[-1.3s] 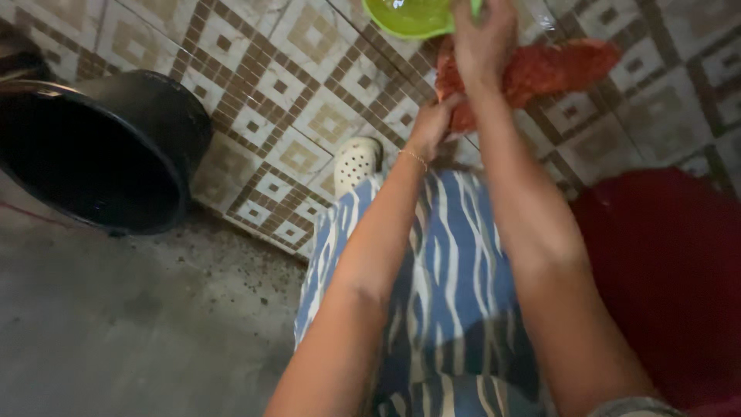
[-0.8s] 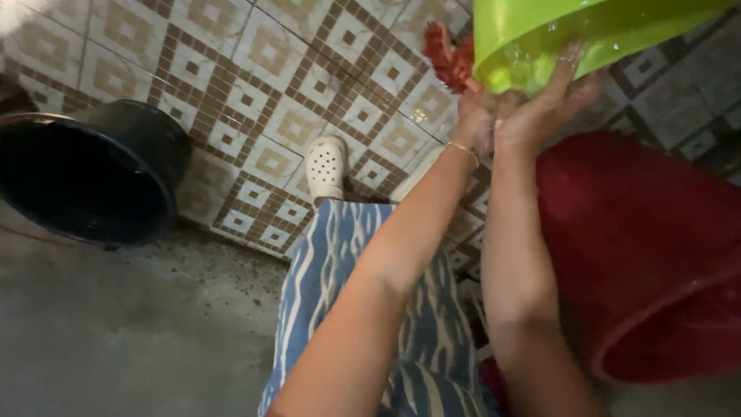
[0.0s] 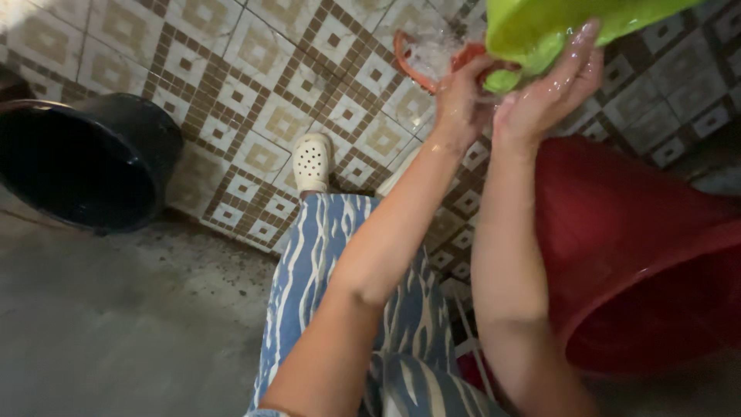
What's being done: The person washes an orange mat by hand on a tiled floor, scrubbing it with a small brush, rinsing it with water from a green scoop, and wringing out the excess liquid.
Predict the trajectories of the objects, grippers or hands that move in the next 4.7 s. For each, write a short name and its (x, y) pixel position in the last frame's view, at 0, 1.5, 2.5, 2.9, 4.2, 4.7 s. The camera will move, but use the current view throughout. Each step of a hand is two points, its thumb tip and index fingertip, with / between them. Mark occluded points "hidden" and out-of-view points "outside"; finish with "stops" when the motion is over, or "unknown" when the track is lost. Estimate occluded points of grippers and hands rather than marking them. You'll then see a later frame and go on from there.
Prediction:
orange shaggy mat with grey backing: (434, 60) (368, 60) (483, 63) (465, 64) (448, 104) (398, 79)
green plastic water scoop: (567, 23) outside stops
left hand: (481, 55)/(485, 48) (380, 114)/(403, 121) (457, 66)/(489, 84) (470, 78)/(485, 84) (480, 61)/(481, 72) (357, 85)/(355, 90)
right hand: (586, 42)/(574, 29) (399, 122)/(403, 87) (468, 109)/(510, 64) (478, 125)/(482, 116) (502, 81)/(502, 87) (418, 48)/(432, 36)

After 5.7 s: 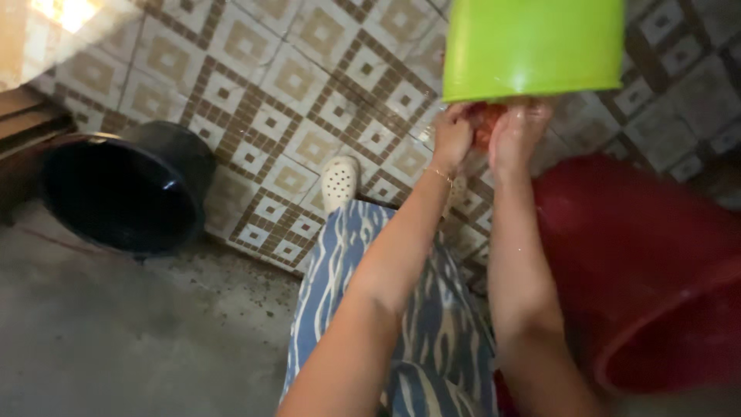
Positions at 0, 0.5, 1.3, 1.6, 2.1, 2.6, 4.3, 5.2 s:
orange shaggy mat with grey backing: (484, 118) (521, 79) (612, 163) (593, 169) (602, 143) (617, 163) (625, 130) (640, 180)
green plastic water scoop: (533, 46) (655, 166) outside outside outside outside outside (667, 273)
left hand: (472, 122)/(483, 99) (521, 116)/(543, 114) (596, 186)/(595, 168) (579, 160)/(571, 168) (594, 158)/(589, 160) (620, 126)/(630, 133) (620, 150)/(600, 146) (638, 187)/(637, 163)
right hand: (521, 84)/(518, 81) (595, 144)/(591, 123) (597, 213)/(586, 214) (575, 181)/(601, 168) (609, 176)/(589, 183) (573, 189)/(624, 163) unknown

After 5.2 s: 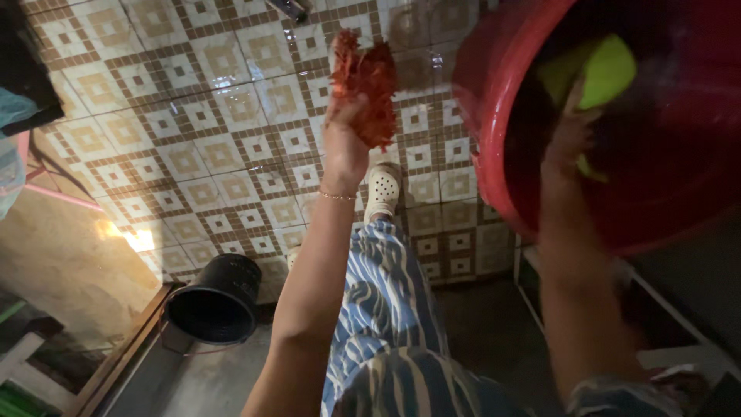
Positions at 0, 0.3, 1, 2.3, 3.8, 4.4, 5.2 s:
orange shaggy mat with grey backing: (365, 87) (362, 78) (351, 66) (295, 46) (315, 98) (317, 107) (275, 71)
green plastic water scoop: (591, 73) (547, 78) (516, 96) (92, 37) (454, 277) stops
left hand: (357, 102)/(351, 75) (378, 118)/(351, 74) (386, 86)/(369, 62) (330, 59)/(329, 38) (345, 100)/(346, 86) (362, 140)/(360, 116) (355, 136)/(350, 111)
right hand: (561, 109)/(576, 91) (546, 99)/(551, 99) (547, 116)/(562, 98) outside (453, 114)/(464, 84) (320, 90)/(334, 98) (284, 106)/(286, 69)

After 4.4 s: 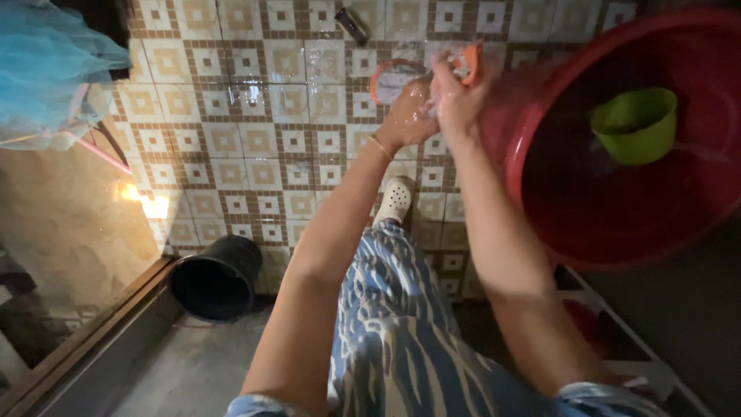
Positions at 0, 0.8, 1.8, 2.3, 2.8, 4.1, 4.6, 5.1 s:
orange shaggy mat with grey backing: (423, 76) (403, 36) (442, 15) (447, 17) (453, 40) (412, 99) (388, 34) (467, 20)
left hand: (448, 116)/(450, 97) (439, 114)/(436, 95) (476, 39)/(468, 22) (441, 67)/(433, 27) (406, 72)/(393, 14) (438, 135)/(436, 107) (413, 77)/(408, 66) (444, 57)/(450, 38)
right hand: (439, 56)/(446, 67) (414, 57)/(432, 24) (475, 52)/(452, 37) (442, 77)/(496, 4) (485, 35)/outside (412, 38)/(431, 41) (446, 62)/(452, 18) (427, 67)/(435, 29)

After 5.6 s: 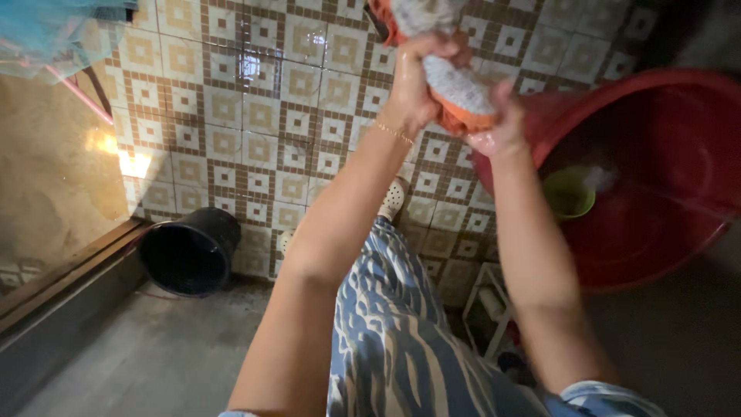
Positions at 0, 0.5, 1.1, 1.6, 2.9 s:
orange shaggy mat with grey backing: (442, 64) (441, 138) (446, 88) (401, 41) (270, 29)
left hand: (454, 52)/(459, 39) (450, 173)/(457, 159) (455, 115)/(446, 106) (432, 93)/(426, 67) (243, 133)/(212, 82)
right hand: (481, 91)/(456, 74) (466, 86)/(466, 83) (460, 40)/(476, 50) (476, 68)/(448, 47) (296, 114)/(292, 86)

